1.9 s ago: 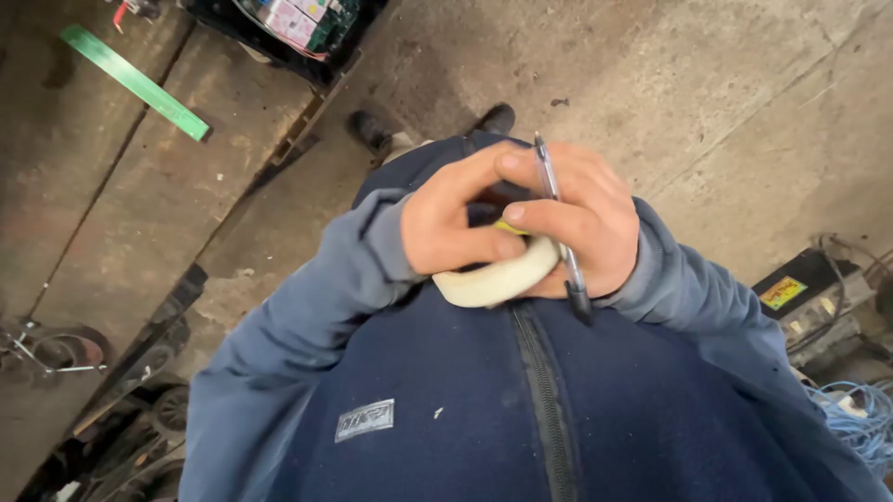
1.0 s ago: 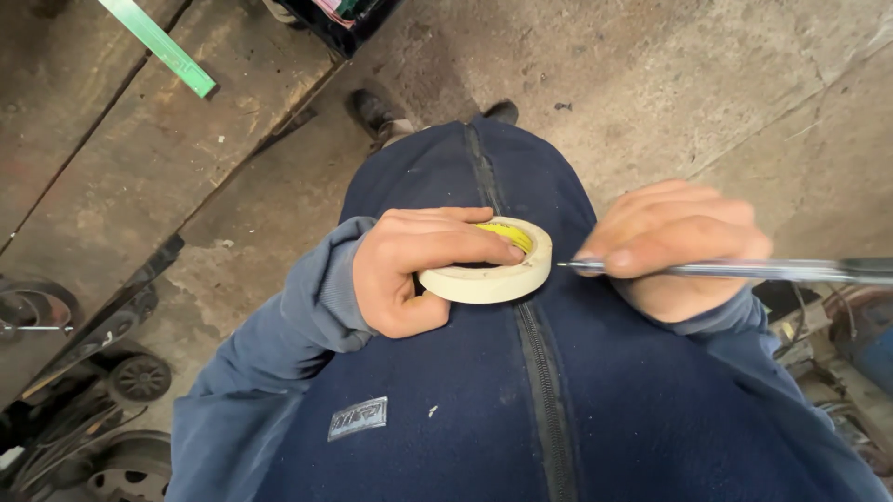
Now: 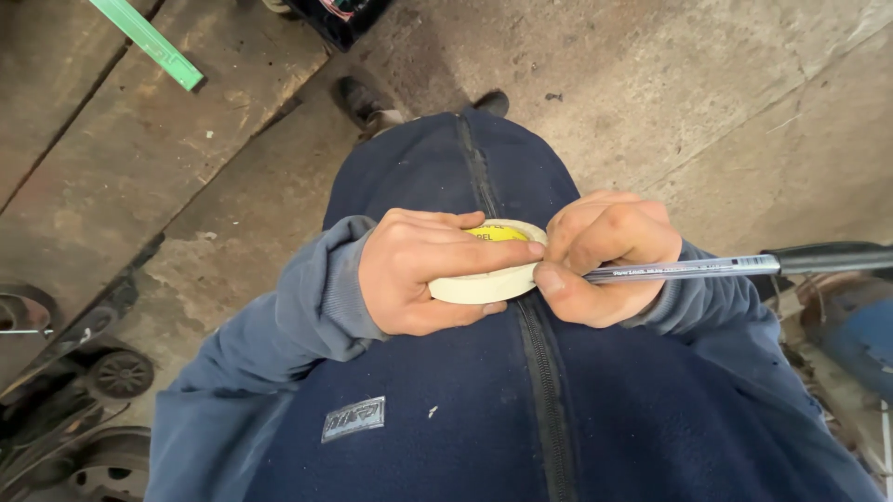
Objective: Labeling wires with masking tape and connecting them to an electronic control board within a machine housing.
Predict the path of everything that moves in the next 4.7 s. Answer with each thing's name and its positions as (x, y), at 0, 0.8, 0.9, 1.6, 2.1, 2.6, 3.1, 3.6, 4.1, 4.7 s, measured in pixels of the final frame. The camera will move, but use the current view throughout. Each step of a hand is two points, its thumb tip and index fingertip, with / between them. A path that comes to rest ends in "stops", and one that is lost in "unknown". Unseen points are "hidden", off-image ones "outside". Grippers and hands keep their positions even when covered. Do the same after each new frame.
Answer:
clear ballpoint pen with black cap: (726, 265) (720, 278) (718, 279) (712, 278) (711, 280) (707, 278) (708, 276) (724, 250) (720, 267) (709, 280)
right hand: (541, 268)/(576, 263) (531, 260)/(570, 253) (530, 264)/(568, 257) (528, 274)/(567, 273) (527, 276)/(568, 279) (523, 287)/(563, 279) (525, 280)/(565, 278) (549, 266)/(585, 261) (537, 262)/(574, 260) (524, 280)/(566, 271)

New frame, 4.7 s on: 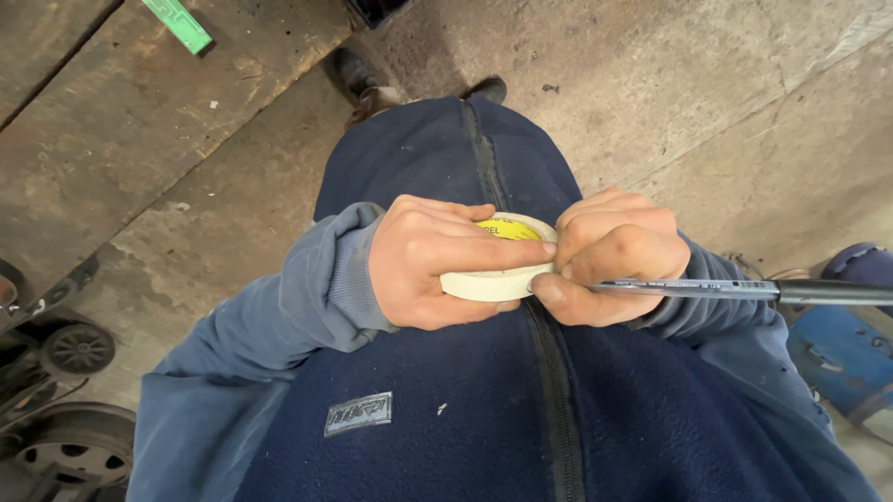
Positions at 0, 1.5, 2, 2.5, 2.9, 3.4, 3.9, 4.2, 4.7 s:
roll of masking tape: (500, 257) (498, 261) (500, 261) (433, 247) (424, 210) (438, 202) (439, 201) (438, 201) (434, 211)
clear ballpoint pen with black cap: (728, 289) (724, 279) (744, 264) (581, 14) hidden hidden hidden hidden hidden
left hand: (508, 305)/(541, 252) (504, 306)/(538, 252) (507, 307)/(544, 252) (436, 274)/(473, 229) (428, 226)/(457, 197) (434, 221)/(459, 204) (429, 209)/(450, 199) (431, 207)/(451, 199) (437, 216)/(459, 202)
right hand: (537, 279)/(582, 272) (535, 286)/(578, 280) (562, 266)/(598, 259) (551, 38)/(565, 74) outside (445, 251)/(431, 191) (429, 212)/(444, 187) (427, 217)/(443, 183) (473, 209)/(460, 180)

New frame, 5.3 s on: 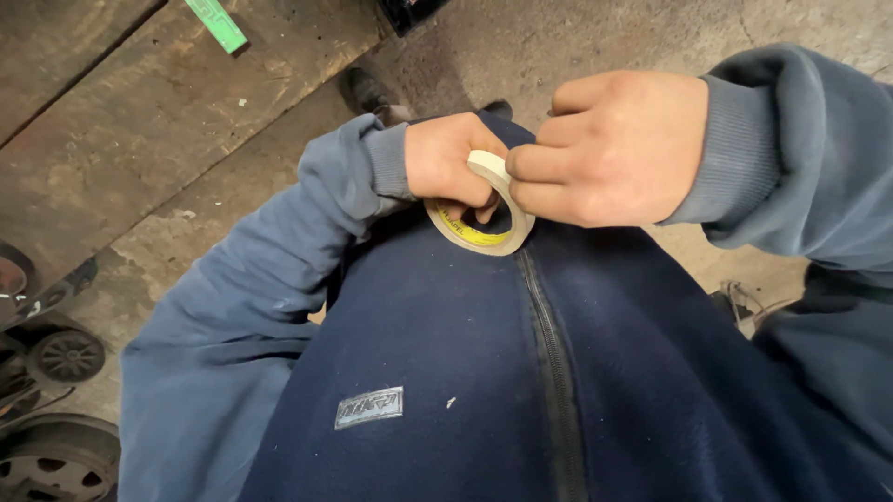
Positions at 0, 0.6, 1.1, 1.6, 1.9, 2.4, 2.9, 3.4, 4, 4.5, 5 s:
roll of masking tape: (480, 204) (482, 204) (490, 203) (487, 202) (487, 201) (490, 192) (508, 176) (488, 139) (489, 157) (410, 124) (133, 25)
marked strip of masking tape: hidden hidden hidden hidden hidden hidden (563, 187) (556, 185) (554, 196) (579, 173) (539, 148)
left hand: (488, 201)/(508, 210) (491, 202)/(504, 212) (496, 206)/(516, 217) (496, 199)/(518, 205) (499, 194)/(524, 198) (506, 179)/(542, 162) (530, 216)/(519, 198) (536, 184)/(507, 175) (531, 183)/(502, 182) (428, 130)/(415, 132) (199, 64)/(168, 33)
right hand: (554, 190)/(526, 176) (546, 194)/(533, 184) (563, 199)/(538, 175) (560, 187)/(543, 172) (561, 186)/(540, 169) (562, 189)/(552, 169) (580, 194)/(574, 183) (585, 194)/(583, 189) (583, 207)/(593, 198) (607, 195)/(617, 189) (569, 172)/(575, 156)

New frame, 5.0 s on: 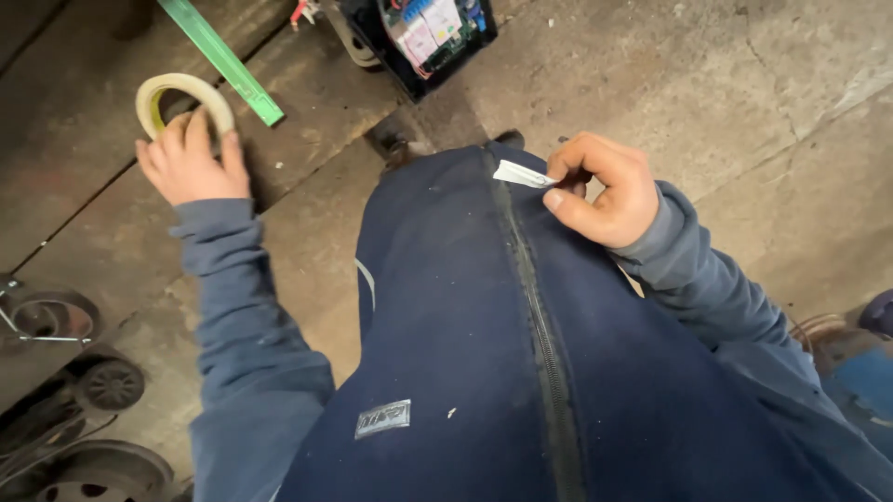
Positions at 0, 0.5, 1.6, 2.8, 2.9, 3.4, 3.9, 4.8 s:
roll of masking tape: (184, 114) (228, 120) stops
marked strip of masking tape: (523, 174) (492, 176) (476, 170) (522, 43) (518, 47) (513, 46) (552, 43) (530, 51)
left hand: (231, 139)/(206, 117) (477, 184)/(480, 165) (434, 151)/(459, 165) (440, 93)/(456, 23) (440, 96)/(452, 25) (490, 100)/(480, 31) (534, 120)/(520, 15) (533, 130)/(515, 25)
right hand: (554, 193)/(558, 178) (519, 197)/(526, 177) (504, 175)/(504, 170) (542, 67)/(542, 65) (538, 67)/(540, 66) (529, 66)/(538, 64) (570, 58)/(574, 59) (536, 55)/(546, 55)

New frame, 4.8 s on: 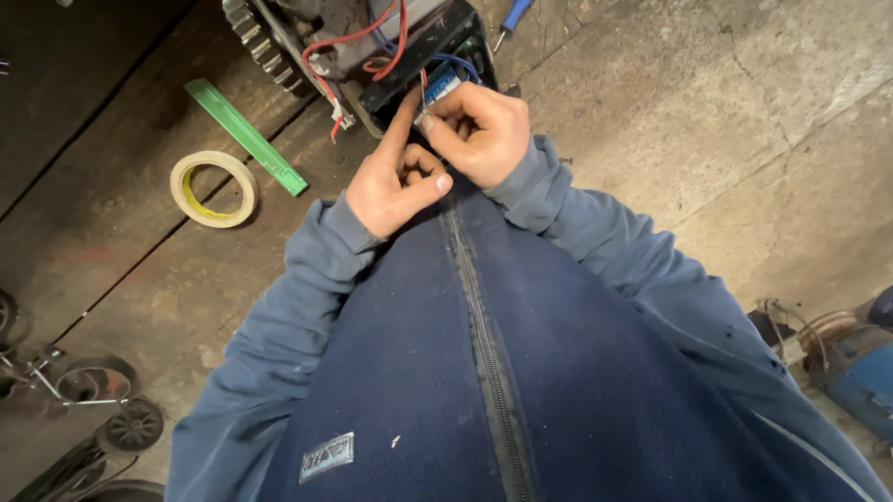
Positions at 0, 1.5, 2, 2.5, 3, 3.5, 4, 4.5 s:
marked strip of masking tape: (424, 114) (432, 105) (438, 89) (442, 89) (442, 85) (434, 84) (431, 94) (430, 93)
left hand: (443, 184)/(414, 90) (439, 176)/(421, 94) (441, 169)/(424, 92) (447, 156)/(423, 86) (446, 154)/(428, 88) (428, 99)/(429, 80) (421, 96)/(423, 92) (415, 93)/(416, 85)
right hand: (430, 117)/(440, 116) (436, 113)/(444, 114) (446, 106)/(449, 106) (451, 93)/(460, 96) (449, 87)/(460, 90) (444, 94)/(456, 99) (440, 101)/(449, 102) (439, 103)/(449, 82)

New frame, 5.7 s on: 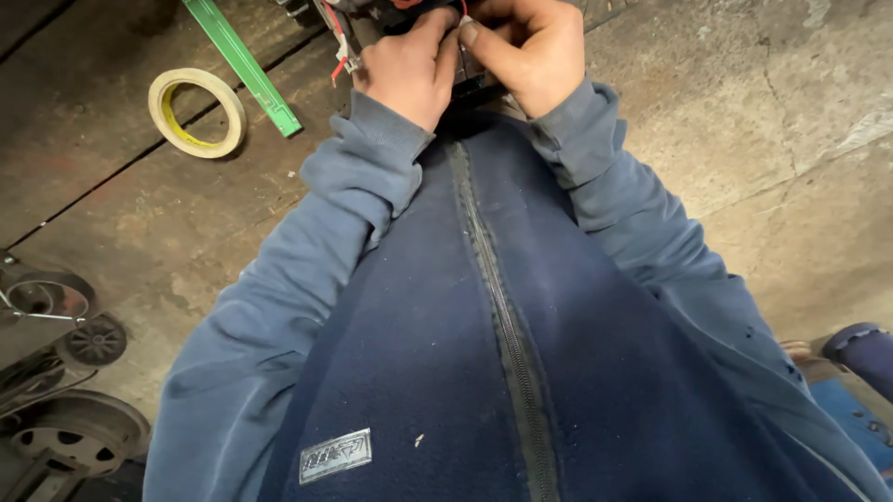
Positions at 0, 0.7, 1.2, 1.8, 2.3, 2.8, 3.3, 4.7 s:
left hand: (457, 34)/(453, 15) (445, 29)/(448, 5) stops

